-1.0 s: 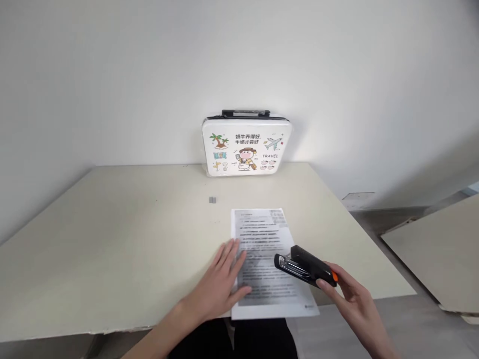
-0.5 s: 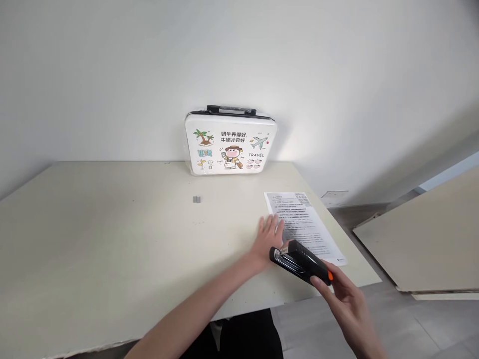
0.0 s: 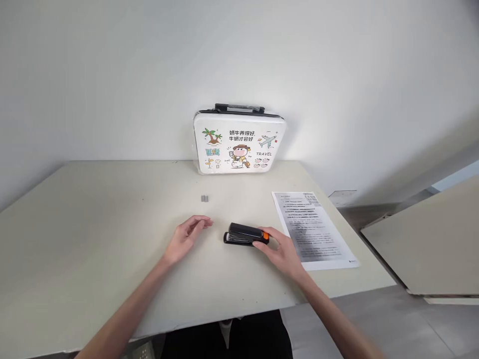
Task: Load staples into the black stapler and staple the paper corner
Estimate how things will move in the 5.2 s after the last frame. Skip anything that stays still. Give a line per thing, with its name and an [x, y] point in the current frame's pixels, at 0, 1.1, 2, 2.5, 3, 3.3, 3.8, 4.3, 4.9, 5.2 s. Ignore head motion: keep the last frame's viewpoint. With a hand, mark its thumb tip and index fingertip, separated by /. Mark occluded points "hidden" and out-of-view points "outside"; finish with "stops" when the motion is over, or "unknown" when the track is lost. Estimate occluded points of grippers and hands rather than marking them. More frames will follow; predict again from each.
black stapler with orange button: [246, 235] [230, 231] [216, 239] [234, 232] [234, 230] [234, 221] [227, 199] [203, 191] stops
small strip of staples: hidden hidden [191, 231] [197, 238] [203, 246] [196, 240] [185, 232] [185, 231] [191, 231] [197, 233]
left hand: [206, 222]/[211, 223] [190, 215]/[193, 217] [191, 220]/[201, 220] [199, 223]/[204, 220] [217, 242]/[221, 223] [205, 229]/[208, 218] [189, 223]/[192, 220] [187, 223]/[191, 220] [188, 218]/[204, 216] [190, 219]/[208, 219]
right hand: [256, 242]/[256, 234] [244, 230]/[239, 227] [230, 245]/[215, 248] [256, 239]/[238, 233] [248, 236]/[243, 229] [239, 227]/[242, 219] [229, 204]/[234, 198] [207, 194]/[210, 188] [192, 238]/[192, 224] [198, 237]/[196, 229]

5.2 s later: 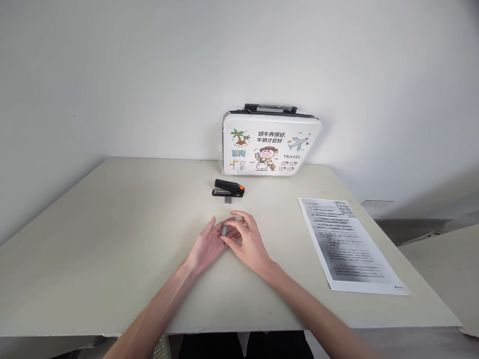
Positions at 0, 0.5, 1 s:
small strip of staples: [224, 231] [310, 240] [336, 234]
right hand: [225, 236]/[224, 228] [307, 247]/[306, 238] [338, 240]/[334, 233]

